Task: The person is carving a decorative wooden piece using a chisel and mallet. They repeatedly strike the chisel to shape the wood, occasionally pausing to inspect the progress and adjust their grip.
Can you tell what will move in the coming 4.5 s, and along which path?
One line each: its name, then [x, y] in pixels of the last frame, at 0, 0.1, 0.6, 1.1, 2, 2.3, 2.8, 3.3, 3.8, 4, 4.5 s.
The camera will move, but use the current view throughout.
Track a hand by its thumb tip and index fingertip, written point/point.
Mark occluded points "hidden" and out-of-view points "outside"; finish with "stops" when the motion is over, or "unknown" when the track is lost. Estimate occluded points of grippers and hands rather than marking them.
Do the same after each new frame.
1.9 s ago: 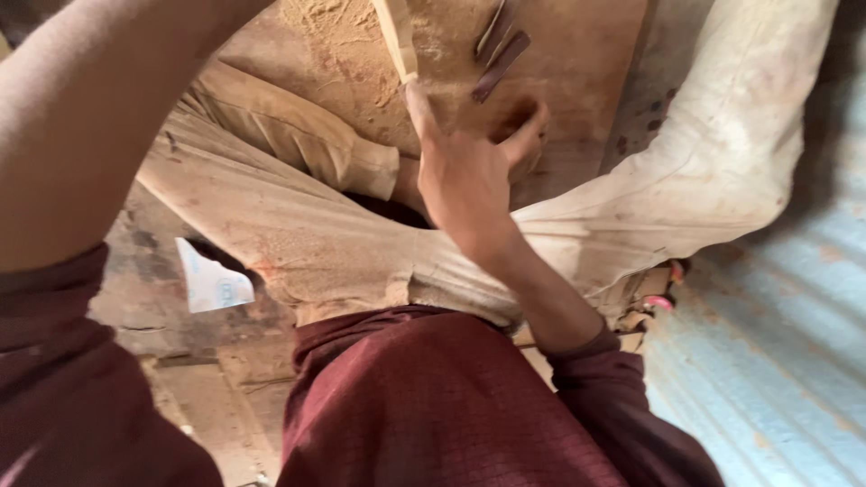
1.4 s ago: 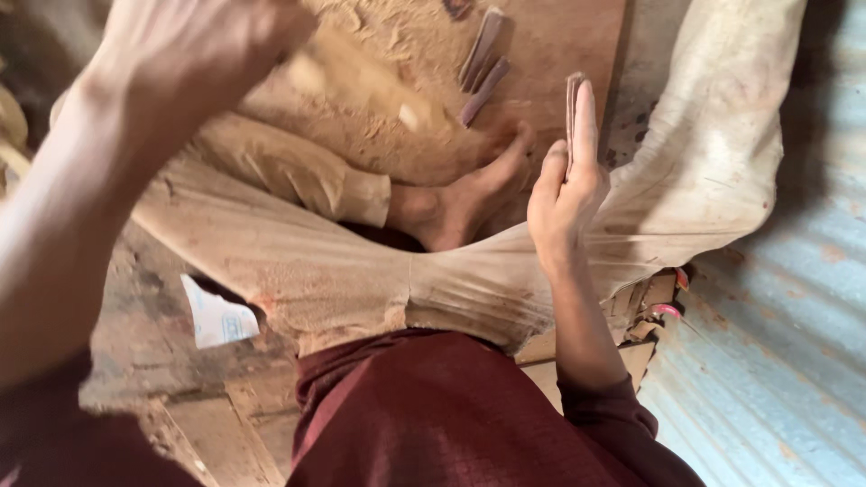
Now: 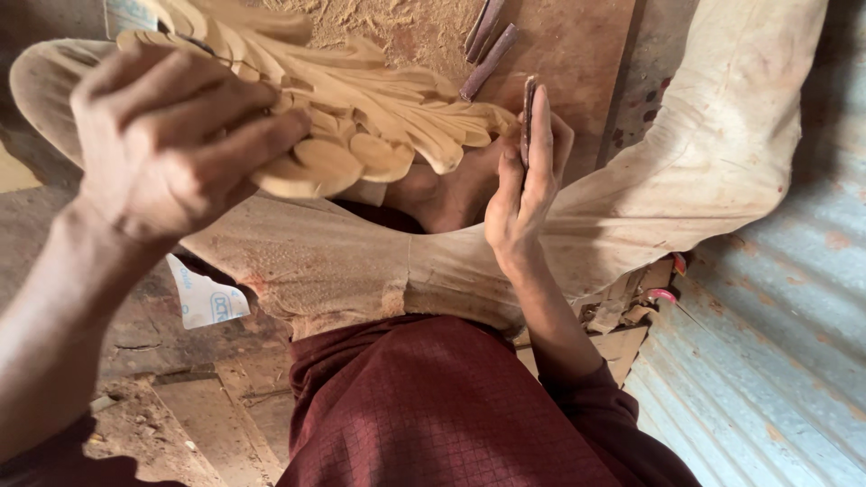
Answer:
carved wooden leaf ornament: [318, 97] [322, 95] [329, 104] [350, 89] [322, 34] [313, 18] outside outside outside outside [332, 3]
folded sandpaper strip: [528, 119] [526, 117] [515, 139] [487, 102] [406, 33] outside outside outside outside outside hidden
left hand: [305, 135]/[284, 117] [305, 139]/[289, 123] [300, 172]/[284, 154] [280, 79]/[270, 78] unknown
right hand: [517, 147]/[537, 96] [513, 145]/[536, 94] [506, 175]/[531, 119] [491, 141]/[506, 73] [399, 76]/[409, 8] [396, 30]/[406, 13] outside outside outside outside [413, 20]/outside

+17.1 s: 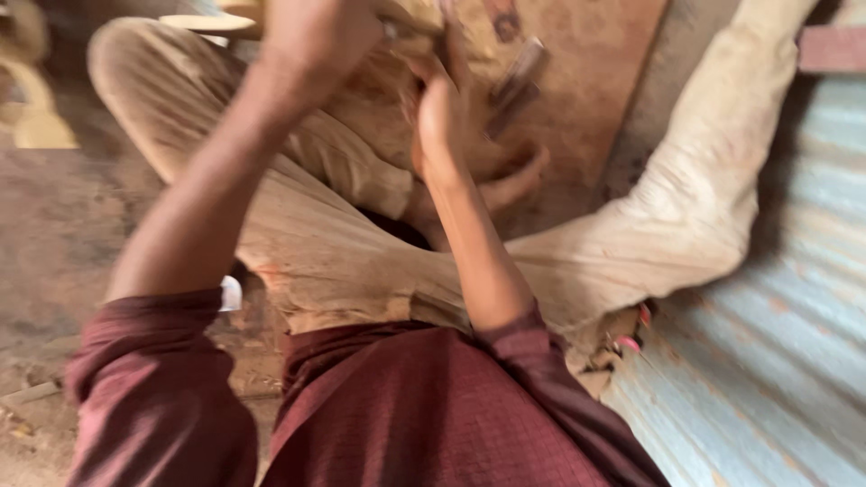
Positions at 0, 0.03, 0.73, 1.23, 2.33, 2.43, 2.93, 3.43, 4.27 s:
carved wooden leaf ornament: [392, 33] [392, 33] [423, 21] [404, 43] [383, 17] [385, 19] [384, 21] [381, 25] [390, 19]
folded sandpaper strip: hidden hidden [474, 19] hidden [424, 9] [426, 16] [435, 47] [434, 36] [436, 29]
right hand: [422, 75]/[448, 25] [423, 76]/[451, 28] [460, 26]/outside [446, 66]/[449, 25] [431, 67]/outside [430, 64]/outside [436, 46]/outside [425, 65]/[439, 2] [415, 59]/[396, 84]

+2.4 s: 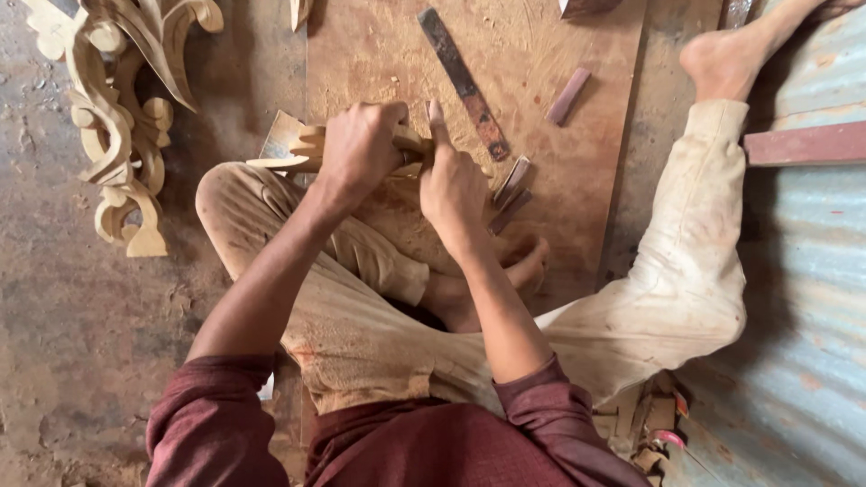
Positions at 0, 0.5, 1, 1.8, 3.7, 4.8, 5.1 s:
folded sandpaper strip: [433, 148] [442, 169] [442, 160] [444, 155] [447, 176] [441, 149] [430, 135]
left hand: [393, 129]/[399, 123] [397, 138]/[394, 128] [395, 136]/[394, 125] [410, 137]/[392, 124] unknown
right hand: [439, 181]/[442, 121] [443, 168]/[446, 125] [436, 182]/[445, 137] [428, 178]/[413, 197] [437, 192]/[452, 145] [438, 194]/[435, 166] [433, 165]/[430, 134]

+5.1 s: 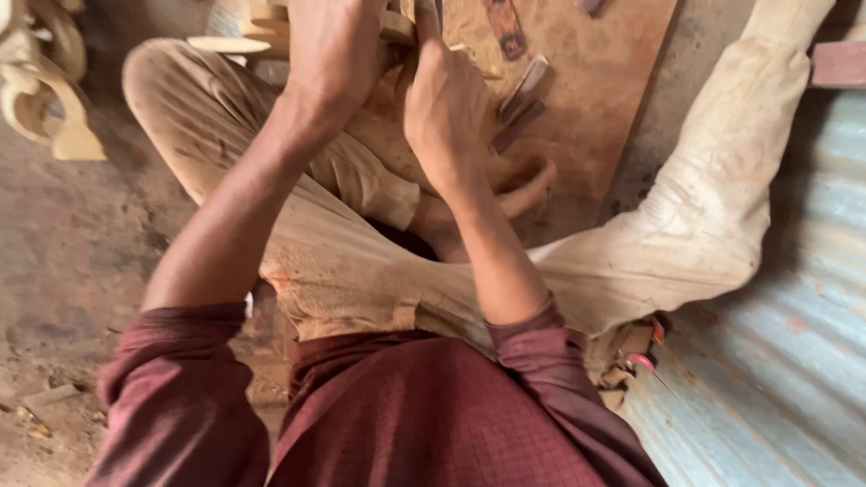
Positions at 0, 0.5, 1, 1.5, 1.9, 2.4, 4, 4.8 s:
carved wooden leaf ornament: [390, 34] [387, 45] [477, 156] [455, 132] [454, 119] [449, 123] [409, 62] [388, 92]
folded sandpaper strip: [428, 19] [436, 81] [443, 128] [448, 166] hidden hidden [490, 83] [428, 91]
left hand: [365, 20]/outside [381, 35]/[378, 21] [386, 138]/[358, 126] [372, 138]/[322, 109] [355, 125]/[311, 97] [345, 109]/[315, 93] [468, 32]/[465, 21] [449, 55]/[440, 23]
right hand: [429, 62]/[428, 17] [434, 185]/[423, 144] [453, 191]/[455, 168] [450, 193]/[455, 146] [449, 193]/[452, 154] [449, 194]/[452, 175] [504, 112]/[510, 88] [427, 101]/[432, 72]

